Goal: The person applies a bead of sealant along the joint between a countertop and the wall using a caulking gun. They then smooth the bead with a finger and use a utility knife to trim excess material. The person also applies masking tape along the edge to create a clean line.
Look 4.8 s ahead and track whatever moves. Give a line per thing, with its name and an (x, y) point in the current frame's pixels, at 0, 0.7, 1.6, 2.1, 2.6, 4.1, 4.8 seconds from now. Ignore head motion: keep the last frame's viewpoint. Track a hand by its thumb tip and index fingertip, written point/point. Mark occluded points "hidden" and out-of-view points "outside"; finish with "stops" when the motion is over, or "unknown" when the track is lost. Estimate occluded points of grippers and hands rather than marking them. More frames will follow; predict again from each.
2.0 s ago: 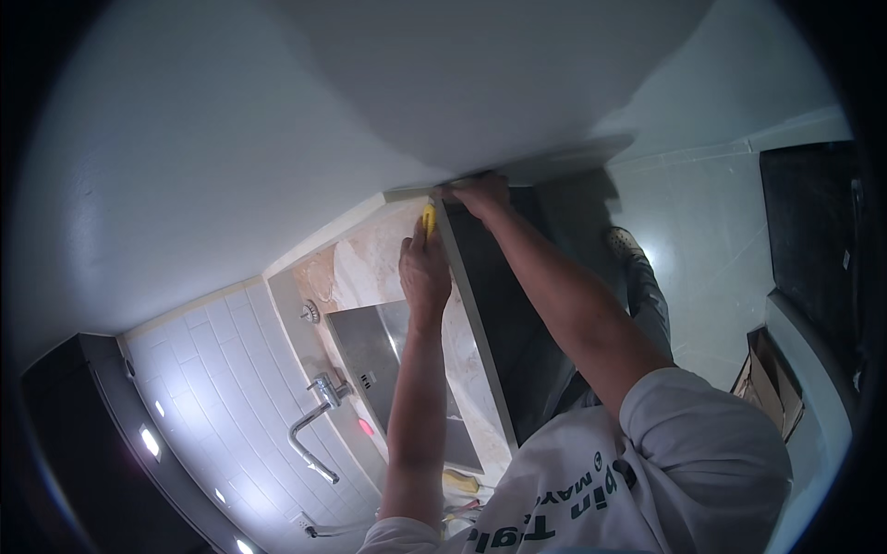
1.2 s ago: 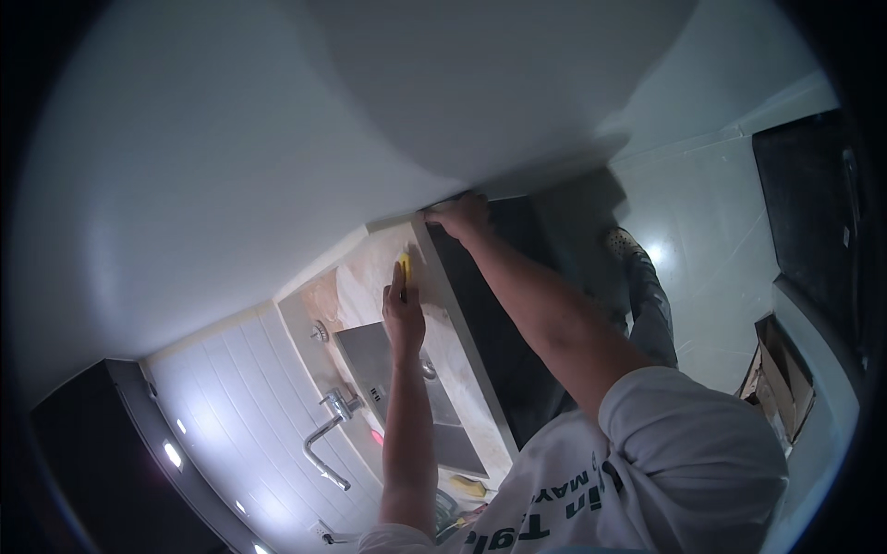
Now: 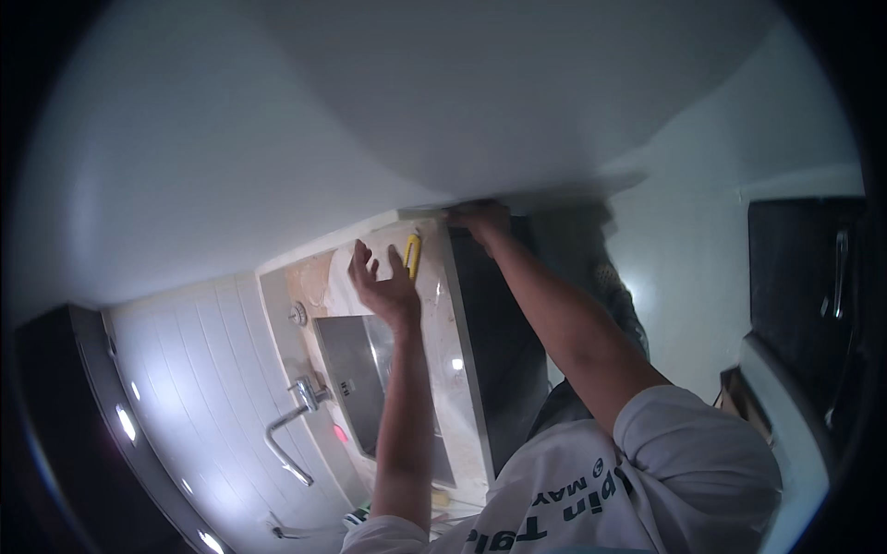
left hand: (393, 249)/(369, 243) (415, 210)/(408, 207) (365, 209)/(387, 214) (344, 256)/(353, 246) (335, 267)/(342, 264) (276, 267)/(278, 278) (424, 270)/(408, 263)
right hand: (444, 214)/(473, 198) (469, 211)/(499, 197) (733, 279)/(740, 264) (722, 244)/(734, 216) (731, 254)/(742, 229) (722, 232)/(733, 207) (511, 251)/(513, 242)

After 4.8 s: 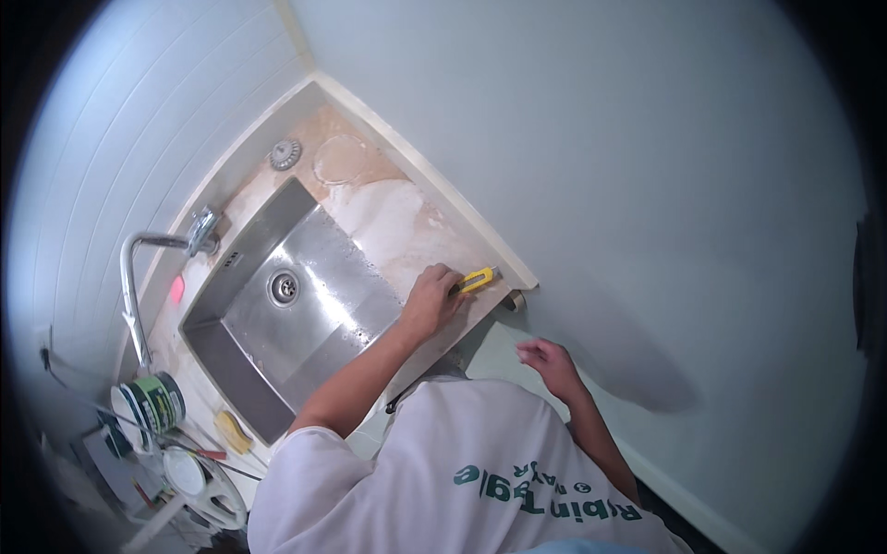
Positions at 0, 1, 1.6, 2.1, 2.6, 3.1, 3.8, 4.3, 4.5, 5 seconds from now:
yellow utility knife: (470, 283) (312, 122) (311, 99) (311, 98) (310, 105) (339, 152) (429, 259) (487, 299) (503, 302) (508, 312)
left hand: (466, 297)/(461, 278) (285, 102)/(318, 76) (292, 91)/(319, 77) (303, 96)/(315, 79) (304, 90)/(314, 80) (313, 80)/(312, 76) (326, 89)/(310, 77) (341, 84)/(327, 82) (329, 83)/(320, 82) (316, 73)/(321, 81)
right hand: (522, 354)/(519, 345) (308, 126)/(311, 126) (308, 101)/(314, 101) (309, 102)/(315, 100) (306, 110)/(312, 108) (342, 154)/(336, 157) (435, 261)/(427, 251) (492, 301)/(484, 287) (507, 301)/(498, 288) (510, 313)/(501, 302)

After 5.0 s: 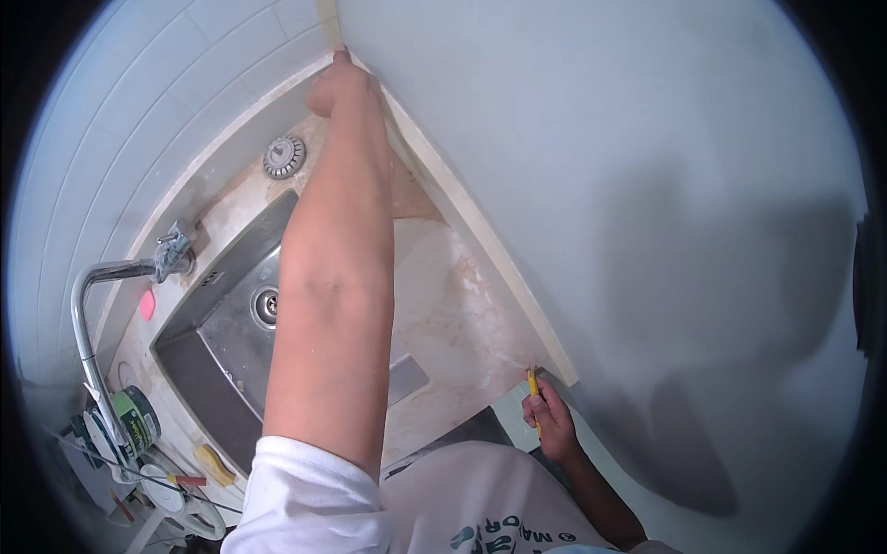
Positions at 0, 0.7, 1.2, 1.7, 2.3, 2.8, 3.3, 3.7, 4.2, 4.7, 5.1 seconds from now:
yellow utility knife: (536, 399) (543, 407) (548, 410) (543, 414) (561, 427) (566, 441) (568, 445) (571, 451) (558, 449) (525, 475) (486, 487)
left hand: (344, 50)/(349, 62) (366, 64)/(339, 64) (366, 62)/(346, 62) (345, 52)/(349, 60) (356, 75)/(345, 50) (382, 139)/(387, 96) (479, 270)/(482, 224) (531, 372)/(546, 334) (535, 351)/(550, 321) (468, 431)/(438, 429) (349, 483)/(342, 478)
right hand: (536, 395)/(525, 376) (543, 409)/(533, 388) (546, 410)/(537, 392) (544, 414)/(534, 397) (561, 431)/(553, 413) (567, 444)/(560, 428) (569, 450)/(562, 433) (573, 457)/(566, 441) (559, 458)/(556, 440) (516, 484)/(532, 465) (483, 498)/(487, 485)

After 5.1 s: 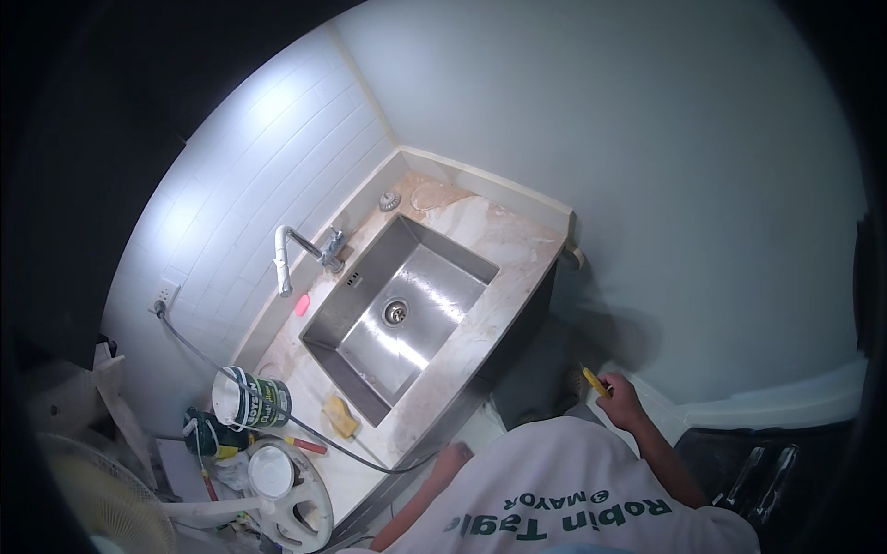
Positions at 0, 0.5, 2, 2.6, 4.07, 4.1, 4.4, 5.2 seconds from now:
yellow utility knife: (596, 384) (629, 399) (644, 382) (583, 283) (570, 279) (571, 279) (578, 280) (607, 279)
roll of cream masking tape: (577, 258) (577, 258) (577, 258) (577, 258) (566, 262) (566, 262) (570, 265) (576, 286)
left hand: (474, 454)/(468, 456) (481, 465)/(479, 468) (537, 363)/(537, 356) (558, 232)/(553, 201) (551, 245)/(560, 232) (551, 245)/(560, 231) (563, 245)/(567, 232) (570, 241)/(562, 235)
right hand: (599, 398)/(598, 383) (626, 410)/(629, 405) (636, 380)/(631, 379) (569, 274)/(586, 259) (565, 277)/(572, 260) (565, 277)/(573, 260) (573, 274)/(582, 260) (601, 276)/(597, 265)

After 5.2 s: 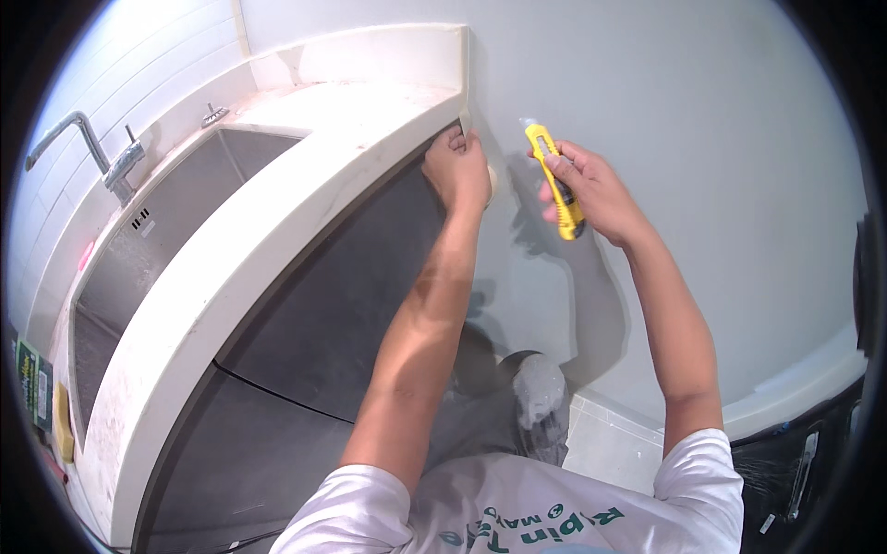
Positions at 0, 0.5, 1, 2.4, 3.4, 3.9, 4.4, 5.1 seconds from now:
yellow utility knife: (556, 180) (541, 132) (502, 124) (510, 114) (484, 129) (483, 313) (482, 317) (486, 231)
roll of cream masking tape: (489, 180) (489, 180) (489, 180) (489, 180) (452, 356) (472, 291) (494, 287) (521, 219)
left hand: (474, 131)/(460, 132) (476, 124)/(477, 131) (475, 126)/(476, 129) (473, 130)/(478, 139) (441, 317)/(441, 310) (457, 240)/(453, 225) (429, 217)/(423, 217) (445, 148)/(433, 144)
right hand: (545, 166)/(532, 159) (560, 143)/(535, 113) (551, 131)/(499, 117) (558, 124)/(512, 107) (465, 157)/(463, 152) (451, 326)/(456, 315) (465, 319)/(474, 305) (483, 238)/(491, 199)

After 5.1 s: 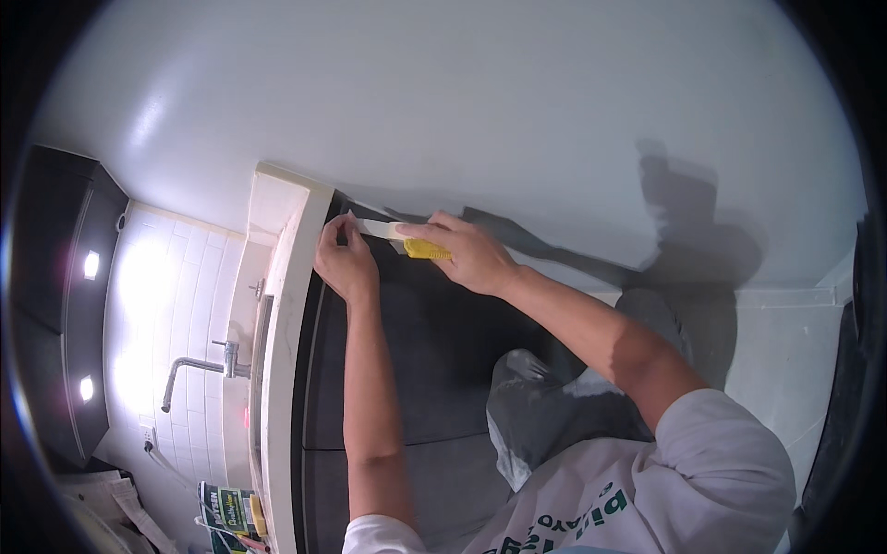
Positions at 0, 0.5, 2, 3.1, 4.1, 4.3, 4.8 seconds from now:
yellow utility knife: (428, 251) (521, 272) (474, 267) (464, 264) (465, 263) (466, 262) (481, 257)
roll of cream masking tape: (412, 238) (517, 261) (478, 258) (471, 256) (475, 256) (477, 256) (491, 261)
left hand: (353, 217)/(347, 219) (341, 209)/(337, 216) (345, 210)/(343, 214) (348, 216)/(346, 204) (408, 267)/(408, 232) (418, 276)/(418, 239) (422, 274)/(421, 232)
right hand: (435, 255)/(404, 227) (518, 274)/(500, 258) (489, 272)/(475, 255) (478, 265)/(469, 260) (482, 266)/(470, 258) (481, 266)/(469, 259) (493, 262)/(484, 255)

